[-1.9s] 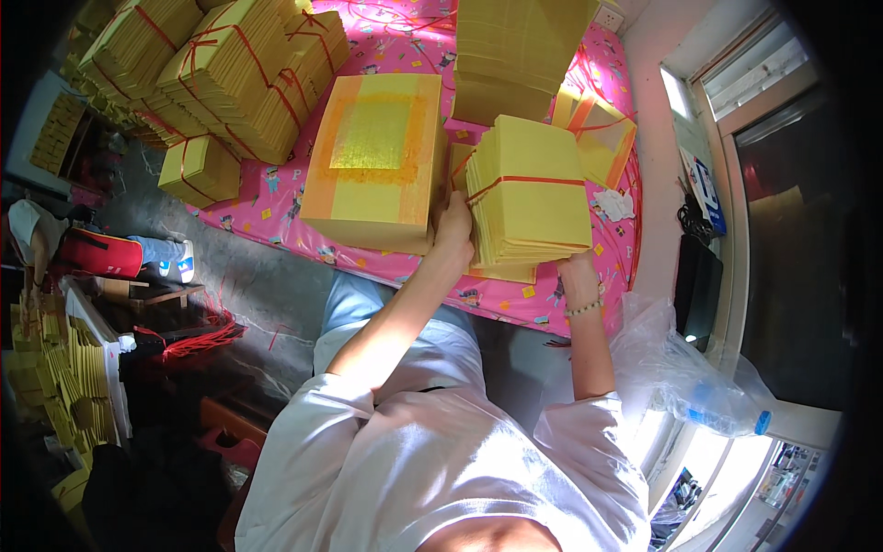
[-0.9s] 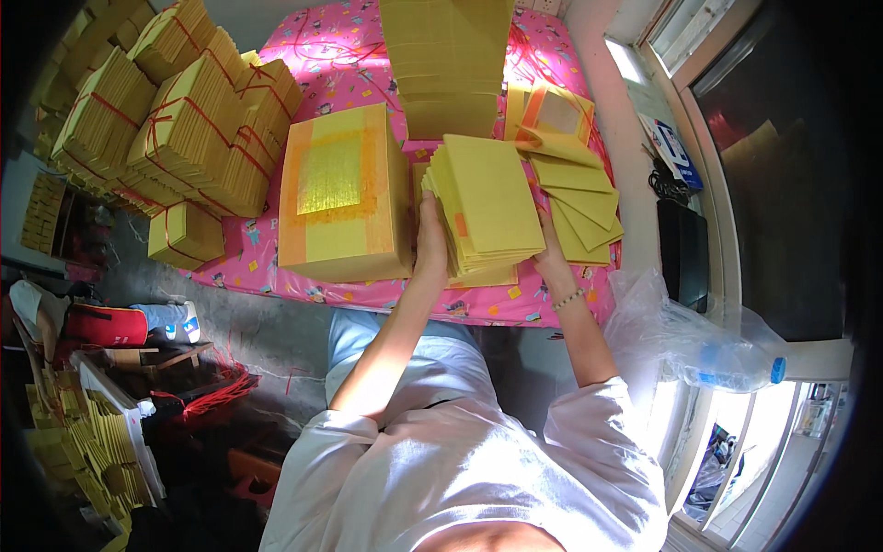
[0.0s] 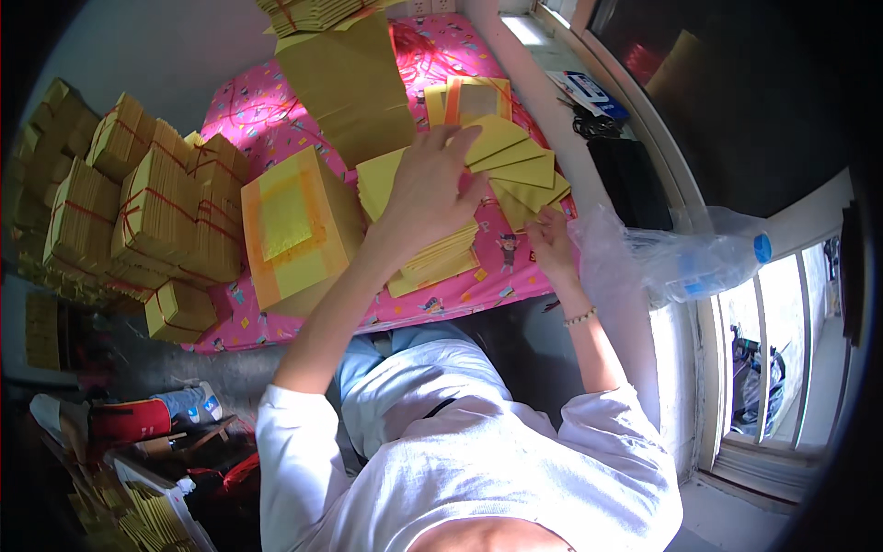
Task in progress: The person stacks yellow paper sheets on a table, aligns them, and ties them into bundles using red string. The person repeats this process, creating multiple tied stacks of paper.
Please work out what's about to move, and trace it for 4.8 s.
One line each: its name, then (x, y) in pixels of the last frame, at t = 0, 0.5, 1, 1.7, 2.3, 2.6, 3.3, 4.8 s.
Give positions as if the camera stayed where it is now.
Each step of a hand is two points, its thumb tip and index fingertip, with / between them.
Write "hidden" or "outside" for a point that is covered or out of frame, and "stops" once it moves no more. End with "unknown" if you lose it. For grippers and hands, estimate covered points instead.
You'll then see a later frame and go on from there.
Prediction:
small batch of folded yellow paper: (517, 166) (514, 173) (512, 162) (512, 117) (445, 74) (324, 108) (237, 217) (264, 210)
left hand: (477, 178)/(474, 130) (482, 192)/(498, 135) (478, 173)/(496, 145) (491, 141)/(489, 110) (461, 115)/(448, 90) (339, 160)/(329, 124) (266, 257)/(248, 221) (293, 237)/(241, 216)
right hand: (529, 224)/(537, 212) (542, 224)/(542, 220) (541, 173)/(539, 168) (538, 107)/(522, 117) (544, 95)/(518, 84) (448, 101)/(435, 94) (274, 204)/(274, 158) (290, 254)/(303, 187)

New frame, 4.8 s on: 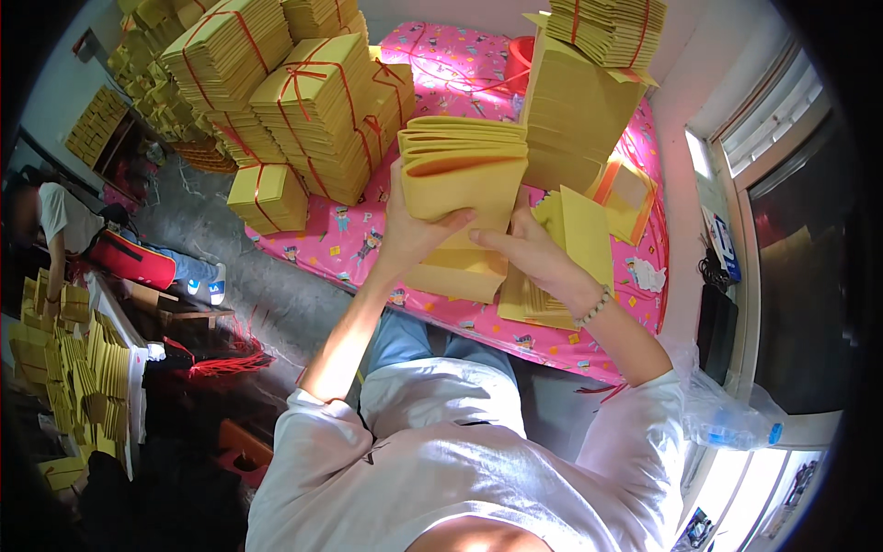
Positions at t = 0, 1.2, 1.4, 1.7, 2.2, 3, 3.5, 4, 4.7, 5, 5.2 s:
small batch of folded yellow paper: (464, 172) (574, 165) (610, 189) (597, 217) (628, 264) (586, 241) hidden hidden hidden hidden hidden
left hand: (470, 213)/(431, 160) (556, 201)/(532, 120) (601, 192)/(579, 135) (600, 199)/(594, 156) (652, 177)/(639, 171) (546, 326)/(563, 292) (542, 332)/(556, 292) (579, 300)/(590, 261) (583, 177)/(570, 168) (589, 180)/(565, 181) (588, 195)/(560, 187)
right hand: (470, 230)/(500, 176) (613, 149)/(600, 132) (648, 168)/(627, 157) (688, 189)/(692, 166) (663, 255)/(652, 236) (617, 242)/(597, 249) (598, 244)/(586, 251) (600, 238)/(586, 243) (588, 307)/(622, 250) (587, 308)/(605, 260) (587, 308)/(603, 259)

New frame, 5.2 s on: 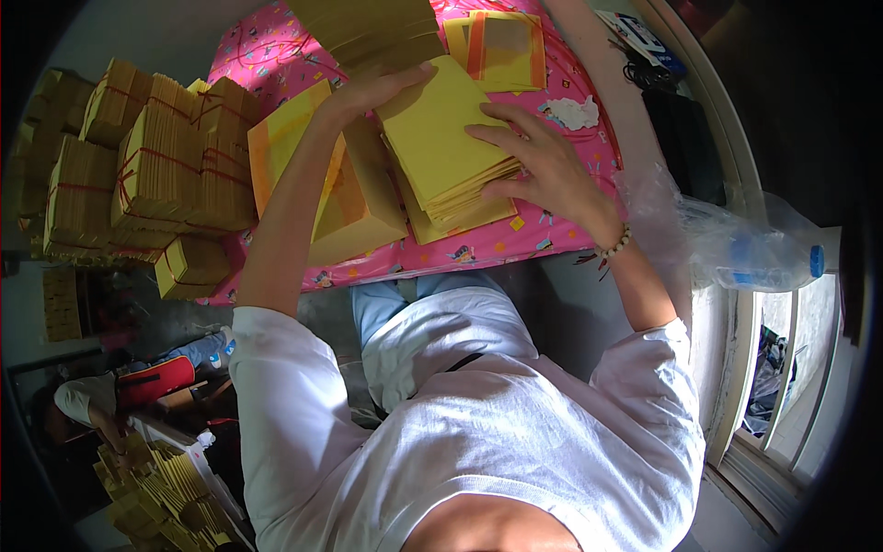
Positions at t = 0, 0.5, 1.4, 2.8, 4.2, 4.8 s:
red string: hidden hidden hidden outside (430, 93) (439, 117)
left hand: (433, 71)/(414, 81) (400, 62)/(386, 63) (369, 150)/(402, 142) (360, 13)/(419, 24) (319, 126)/(340, 109) (383, 148)/(392, 152)
right hand: (496, 190)/(475, 130) (495, 192)/(508, 108) (503, 119)/(491, 100) (451, 14)/(449, 1) (532, 52)/(516, 57) (498, 114)/(488, 119)

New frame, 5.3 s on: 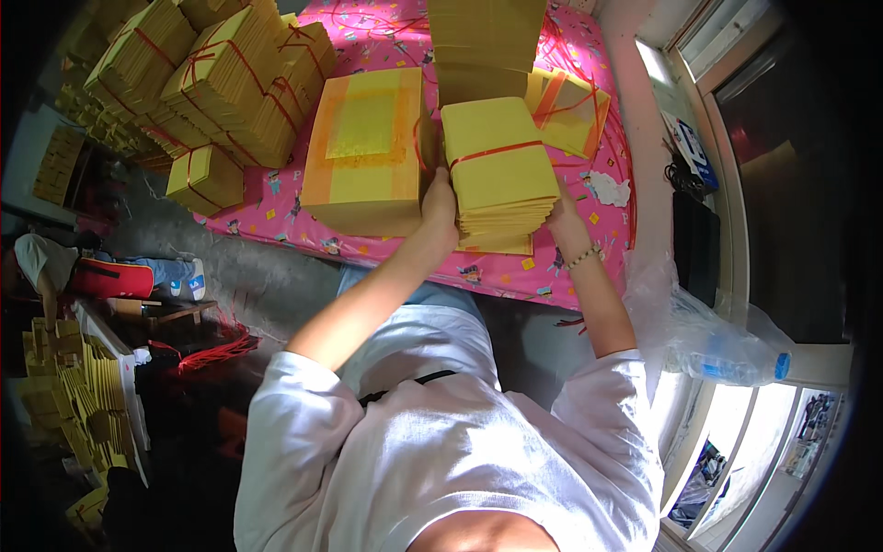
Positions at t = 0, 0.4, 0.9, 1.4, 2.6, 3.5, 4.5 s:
large stack of folded yellow paper: (501, 166) (503, 166) (515, 172) (553, 147) (506, 150) stops
red string: (497, 149) (504, 157) (516, 178) (485, 176) (483, 89) (498, 144) (514, 138)
left hand: (443, 168)/(465, 172) (446, 185)/(464, 184) (462, 184)/(479, 176) (467, 110)/(490, 100) (481, 112)/(485, 123) (514, 108)/(522, 138) (519, 132)/(524, 137)
right hand: (540, 167)/(528, 165) (546, 169)/(532, 168) (557, 180)/(544, 180) (595, 154)/(581, 152) (517, 86)/(521, 90) (511, 161)/(516, 143) (554, 122)/(547, 124)

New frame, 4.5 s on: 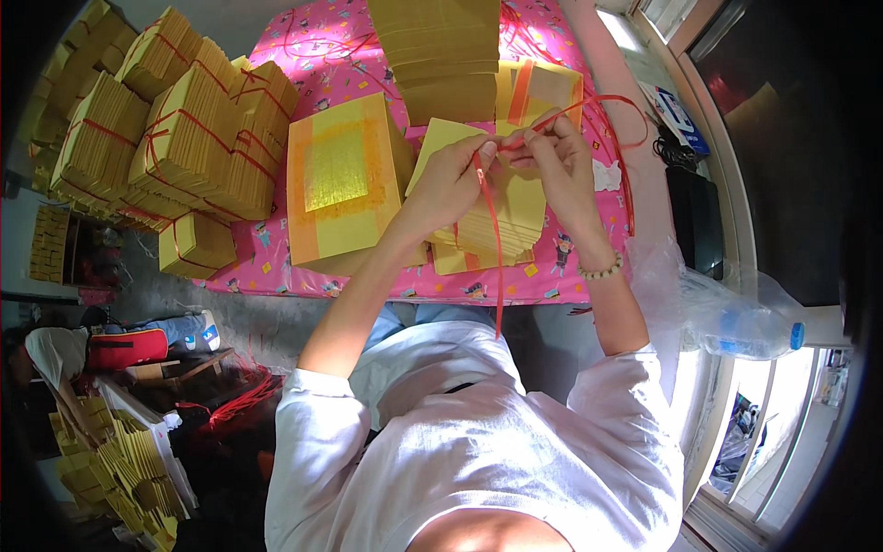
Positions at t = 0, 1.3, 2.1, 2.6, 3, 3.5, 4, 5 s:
large stack of folded yellow paper: (483, 201) (483, 201) (483, 201) (486, 194) (524, 195) (530, 194) stops
red string: (491, 152) (481, 177) (475, 169) (475, 168) (516, 172) (525, 169) (521, 181) (535, 193)
left hand: (496, 146)/(502, 146) (459, 197)/(475, 186) (426, 156)/(425, 151) (432, 155)/(421, 154) (465, 154)/(456, 154) (444, 166)/(455, 170) (456, 174)/(467, 174) (429, 156)/(448, 138)
right hand: (530, 128)/(523, 131) (519, 124)/(526, 128) (568, 190)/(561, 186) (537, 209)/(531, 210) (578, 204)/(569, 210) (583, 207)/(568, 204) (578, 202)/(571, 205) (607, 182)/(597, 173)

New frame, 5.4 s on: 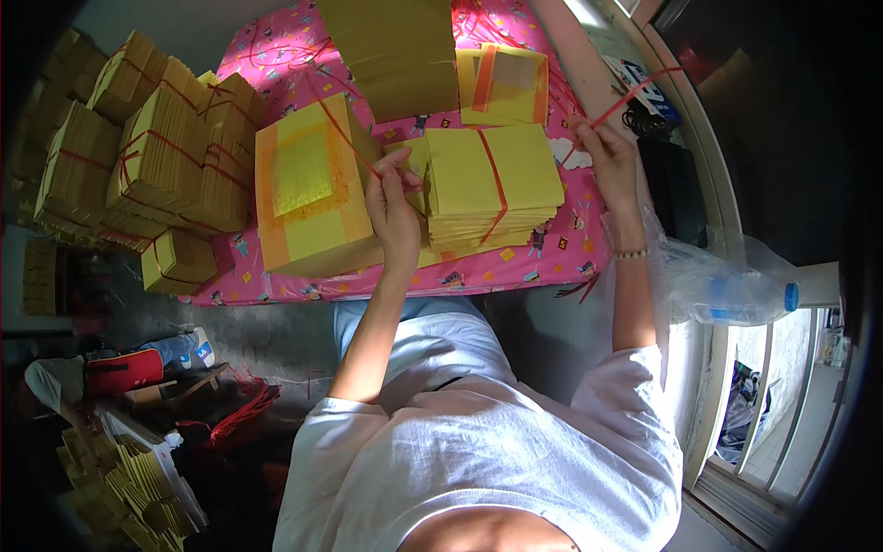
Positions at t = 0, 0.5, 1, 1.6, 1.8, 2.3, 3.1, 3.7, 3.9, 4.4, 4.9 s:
red string: (498, 186) (448, 170) (453, 156) (447, 157) (446, 157) (449, 154) (452, 167) (441, 175) (445, 174) (450, 170) (455, 169)
left hand: (386, 167)/(407, 154) (423, 159)/(412, 147) (436, 157)/(440, 160) (433, 158)/(440, 141) (431, 156)/(433, 137) (414, 167)/(416, 164) (403, 159)/(417, 148) (412, 179)/(413, 163) (419, 173)/(427, 165) (408, 163)/(418, 160) (429, 157)/(437, 156)
right hand: (579, 130)/(569, 125) (473, 173)/(474, 163) (456, 144)/(449, 129) (474, 141)/(460, 138) (452, 150)/(438, 149) (482, 139)/(481, 133) (482, 134)/(488, 147) (463, 161)/(475, 164) (464, 157)/(476, 162) (472, 147)/(481, 154) (471, 145)/(478, 146)

